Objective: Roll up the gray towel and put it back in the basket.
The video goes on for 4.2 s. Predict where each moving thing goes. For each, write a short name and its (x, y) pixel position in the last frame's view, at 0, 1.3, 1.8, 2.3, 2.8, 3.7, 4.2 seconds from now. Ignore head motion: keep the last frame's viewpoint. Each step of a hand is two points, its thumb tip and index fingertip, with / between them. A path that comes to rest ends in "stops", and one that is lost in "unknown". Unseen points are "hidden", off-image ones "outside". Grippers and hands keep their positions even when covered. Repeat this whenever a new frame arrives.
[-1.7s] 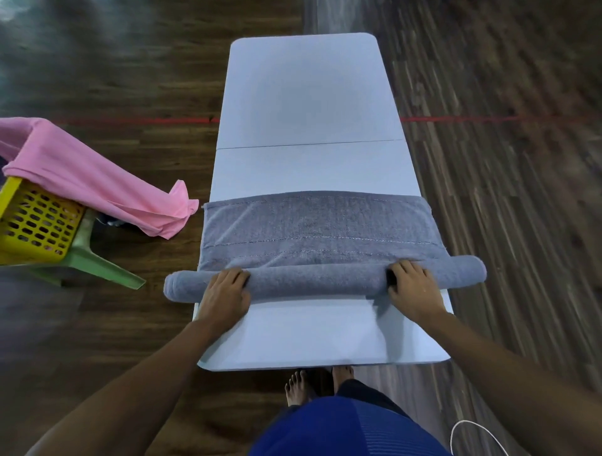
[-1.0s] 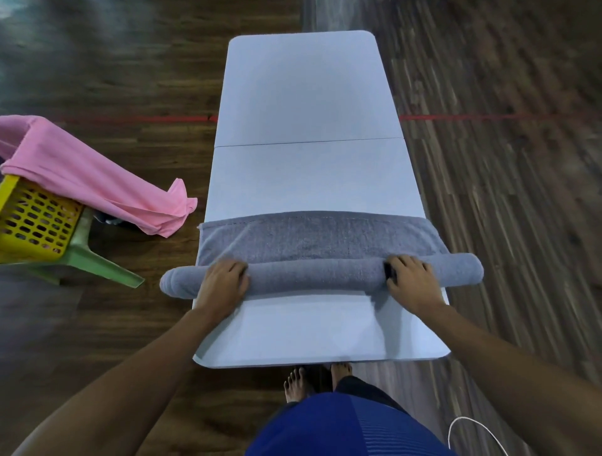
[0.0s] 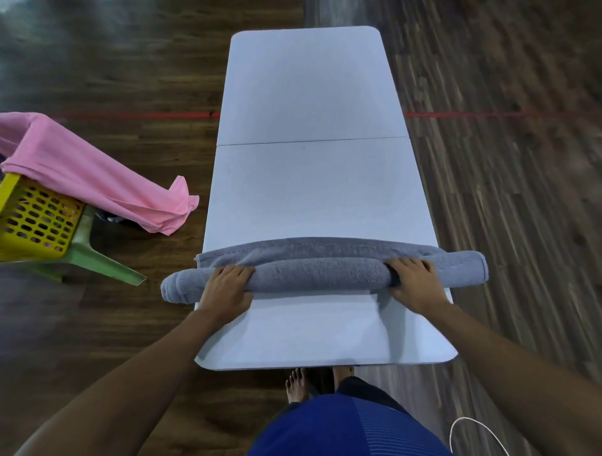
gray towel: (322, 272) (329, 257) (327, 265) (329, 275) (227, 290) outside outside
left hand: (249, 293)/(251, 276) (325, 268)/(305, 267) (286, 297)/(283, 282) (268, 306)/(252, 281) (156, 338)/(150, 321) outside outside
right hand: (391, 286)/(387, 267) (340, 251)/(357, 248) (309, 277)/(353, 231) (323, 287)/(339, 237) (211, 304)/(218, 251) outside outside

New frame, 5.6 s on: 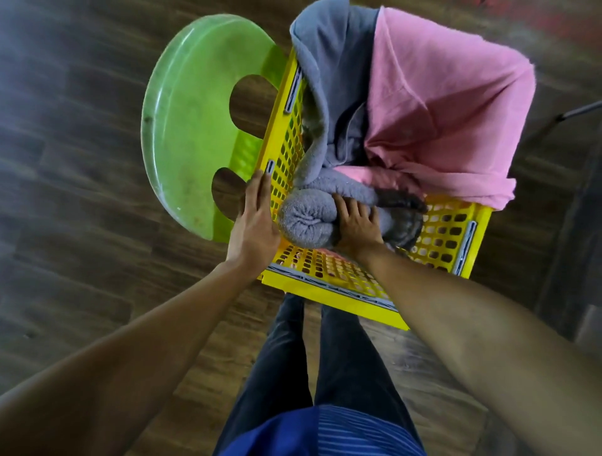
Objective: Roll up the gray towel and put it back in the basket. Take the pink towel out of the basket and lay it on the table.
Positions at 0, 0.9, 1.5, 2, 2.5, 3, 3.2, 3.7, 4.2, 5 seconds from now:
gray towel: (334, 214) (356, 224) stops
pink towel: (447, 108) (447, 108) (447, 108) (447, 108) (415, 103) (412, 102) (413, 101) (419, 105) (418, 102) (419, 100)
left hand: (268, 220)/(265, 172) (413, 247)/(423, 239) outside (545, 231)/(530, 221) (485, 235)/(473, 224) (514, 200)/(498, 178) (507, 191)/(497, 177) (504, 183)/(508, 176) (524, 149)/(528, 145) (533, 150)/(535, 132)
right hand: (327, 242)/(337, 193) (481, 297)/(479, 284) outside outside/(580, 213) (504, 197)/(495, 194) (526, 182)/(516, 182) (524, 170)/(518, 169) (537, 173)/(558, 163) (558, 126)/(590, 137) (593, 82)/(578, 99)

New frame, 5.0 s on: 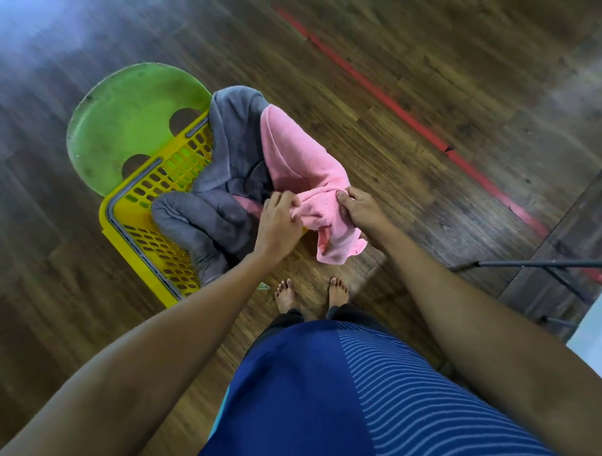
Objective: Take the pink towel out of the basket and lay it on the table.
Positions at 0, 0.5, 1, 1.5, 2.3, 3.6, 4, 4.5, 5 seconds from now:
pink towel: (310, 179) (314, 179) (313, 179) (312, 181) (319, 194) (356, 185) (368, 157) (357, 145) (364, 143)
left hand: (293, 219)/(297, 208) (308, 214)/(310, 212) (304, 216)/(316, 192) (298, 216)/(307, 209) (331, 184)/(329, 189) (371, 85)/(353, 100) (383, 83)/(345, 88) (414, 22)/(408, 23) outside
right hand: (339, 193)/(334, 202) (349, 188)/(346, 192) (337, 218)/(339, 209) (327, 236)/(319, 235) (341, 188)/(342, 194) (388, 145)/(398, 150) (454, 53)/(452, 69) (414, 36)/(405, 37) (455, 61)/(447, 62)

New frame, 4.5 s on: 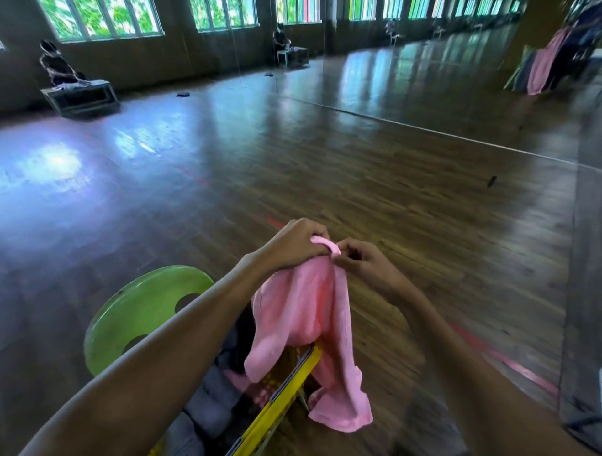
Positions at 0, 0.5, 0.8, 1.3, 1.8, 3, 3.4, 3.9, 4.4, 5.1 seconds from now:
pink towel: (315, 315) (319, 313) (315, 306) (325, 301) (333, 308) (350, 310) (348, 319) (354, 306) (360, 317) (379, 315)
left hand: (330, 250)/(328, 250) (301, 242)/(298, 240) (334, 226)/(325, 214) (330, 239)/(324, 245) (345, 226)/(339, 239) (329, 245)/(319, 260) (333, 236)/(337, 247) (325, 254)/(317, 266) (353, 239)/(342, 254) (375, 232)/(369, 244)
right hand: (330, 257)/(328, 256) (359, 264)/(355, 265) (330, 221)/(327, 218) (361, 201)/(357, 202) (337, 225)/(331, 232) (363, 220)/(361, 221) (336, 240)/(336, 242) (378, 214)/(377, 218) (358, 239)/(358, 241) (388, 240)/(388, 239)

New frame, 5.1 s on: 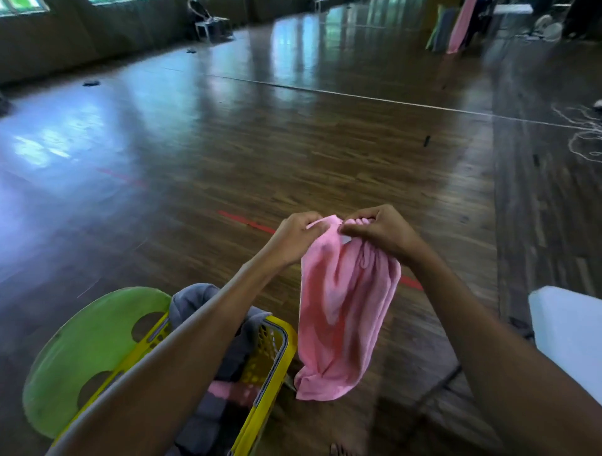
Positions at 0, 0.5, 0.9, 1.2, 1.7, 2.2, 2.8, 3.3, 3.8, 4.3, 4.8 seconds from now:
pink towel: (343, 306) (408, 290) (506, 237) (559, 211) (599, 241) outside outside outside outside outside outside
left hand: (327, 223)/(323, 236) (463, 170)/(463, 178) outside outside outside outside outside outside outside outside outside
right hand: (341, 228)/(341, 227) (492, 166)/(494, 180) outside outside outside outside outside outside outside outside outside

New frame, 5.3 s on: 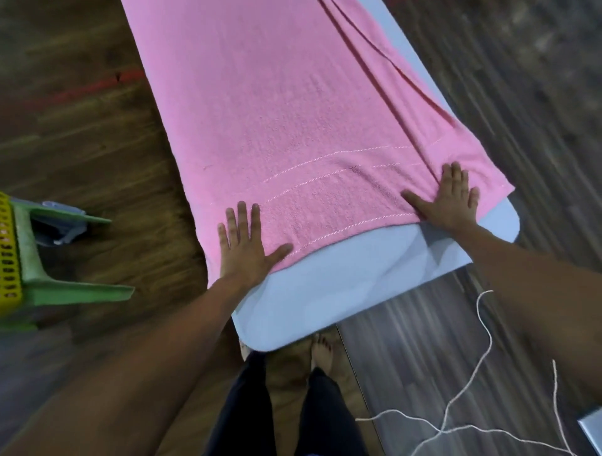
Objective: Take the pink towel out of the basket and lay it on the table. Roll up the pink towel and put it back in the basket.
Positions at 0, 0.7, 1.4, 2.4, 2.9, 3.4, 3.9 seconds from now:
pink towel: (296, 103) (282, 106) (282, 106) (276, 108) (275, 96) (279, 91) (266, 88)
left hand: (289, 245)/(253, 205) (347, 237)/(349, 234) outside (482, 144)/(465, 140) (504, 130)/(491, 130) (467, 73)/(455, 73) (440, 20)/(421, 20)
right hand: (405, 193)/(447, 167) (459, 236)/(459, 230) outside (448, 87)/(429, 98) (440, 62)/(432, 69) (438, 47)/(431, 55) (417, 5)/(409, 15)

